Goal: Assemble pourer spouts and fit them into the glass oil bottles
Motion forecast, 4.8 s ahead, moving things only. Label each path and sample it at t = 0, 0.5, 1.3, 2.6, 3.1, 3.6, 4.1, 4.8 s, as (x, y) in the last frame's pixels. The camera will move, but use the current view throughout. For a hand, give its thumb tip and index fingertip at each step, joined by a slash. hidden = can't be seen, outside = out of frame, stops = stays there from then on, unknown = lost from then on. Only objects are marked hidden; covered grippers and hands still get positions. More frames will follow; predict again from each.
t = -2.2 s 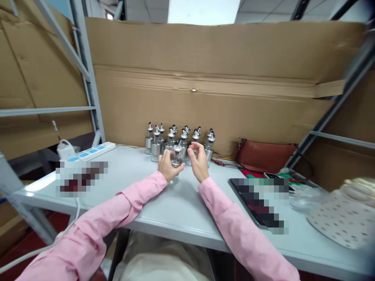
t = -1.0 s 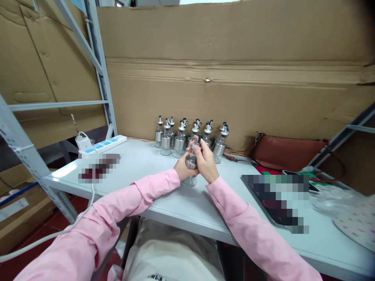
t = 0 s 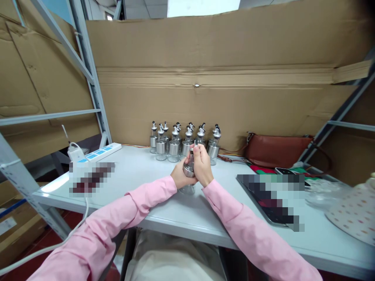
glass oil bottle with steel sleeve: (189, 173) (164, 152) (148, 147) stops
silver pourer spout: (194, 149) (220, 144) (214, 145) (199, 149) (184, 158) (184, 162) (180, 169) (181, 166)
left hand: (199, 180)/(195, 162) (172, 151)/(163, 147) (151, 144)/(141, 139) (160, 153)/(152, 138) (187, 166)/(185, 157) (186, 170)/(184, 169) (187, 174)/(177, 174) (184, 170)/(176, 174)
right hand: (198, 145)/(191, 147) (225, 140)/(218, 145) (215, 142)/(212, 144) (196, 149)/(197, 146) (182, 161)/(185, 160) (182, 163)/(183, 158) (193, 160)/(195, 168) (195, 168)/(193, 171)

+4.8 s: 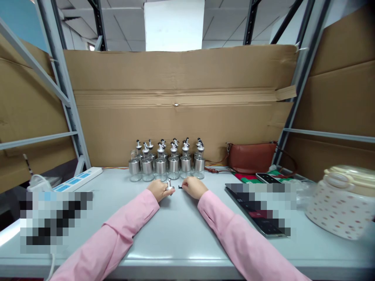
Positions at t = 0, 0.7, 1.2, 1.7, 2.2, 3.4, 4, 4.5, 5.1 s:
silver pourer spout: (169, 186) (172, 190) (173, 190) (171, 188) (174, 177) (171, 180) (172, 185) (172, 181) (172, 179)
tiny black spout cap: hidden hidden hidden hidden (179, 188) (184, 198) stops
left hand: (174, 190)/(165, 195) (175, 195)/(172, 193) (175, 196)/(171, 194) (172, 192)/(171, 190) (171, 181)/(174, 177) (172, 182)/(171, 180) (175, 185)/(173, 181) (172, 179)/(169, 179) (172, 181)/(170, 181)
right hand: (184, 186)/(182, 189) (173, 178)/(175, 184) (173, 179)/(175, 186) (174, 178)/(178, 187) (176, 174)/(179, 184) (186, 199)/(183, 198) (180, 193)/(181, 195) (172, 187)/(173, 184) (175, 172)/(179, 184)

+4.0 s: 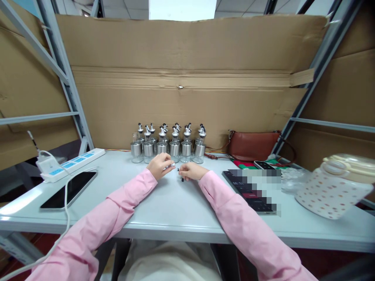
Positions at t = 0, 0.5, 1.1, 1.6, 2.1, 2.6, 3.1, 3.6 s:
silver pourer spout: (172, 166) (172, 163) (172, 160) (167, 155) (163, 159) (162, 161) (163, 160) (161, 165)
round black spout stopper: hidden hidden (175, 161) (170, 156) (168, 160) (166, 163) (167, 161) (183, 152)
left hand: (175, 166)/(173, 164) (172, 161)/(169, 161) (172, 162)/(170, 163) (166, 152)/(161, 159) (167, 153)/(159, 162) (167, 153)/(158, 163) (168, 151)/(160, 162) (159, 165)/(160, 164)
right hand: (179, 175)/(180, 176) (172, 168)/(173, 166) (175, 154)/(178, 166) (170, 156)/(173, 164) (168, 163)/(172, 164) (169, 164)/(170, 165) (170, 164)/(171, 163) (184, 154)/(184, 156)

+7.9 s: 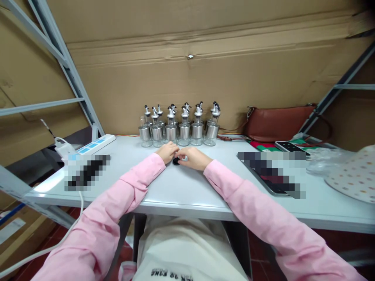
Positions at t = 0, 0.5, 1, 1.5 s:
glass oil bottle with steel sleeve: (157, 133) (157, 133) (157, 133) (177, 141)
silver pourer spout: (155, 115) (155, 115) (155, 114) (176, 113)
left hand: (175, 151)/(178, 153) (170, 146)/(173, 144) (161, 137)/(161, 126) (183, 142)/(176, 132)
right hand: (180, 161)/(176, 159) (178, 160)/(174, 160) (183, 149)/(179, 148) (204, 124)/(198, 119)

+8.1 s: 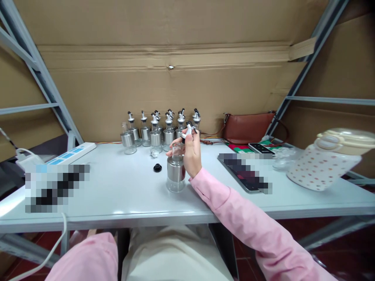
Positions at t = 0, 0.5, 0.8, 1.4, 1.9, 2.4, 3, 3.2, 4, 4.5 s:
glass oil bottle with steel sleeve: (176, 170) (176, 170) (176, 169) (137, 148) (140, 144) (141, 141) stops
silver pourer spout: (188, 133) (188, 132) (189, 133) (189, 134) (187, 133) (187, 133) (183, 135) (180, 135) (168, 146) (169, 148)
right hand: (189, 134)/(184, 133) (190, 135)/(183, 133) (188, 138)/(184, 132) (186, 138)/(185, 133) (184, 138)/(182, 133) (184, 138)/(183, 132) (180, 138)/(178, 135) (177, 139)/(176, 137) (171, 146)/(171, 136) (169, 149)/(170, 137)

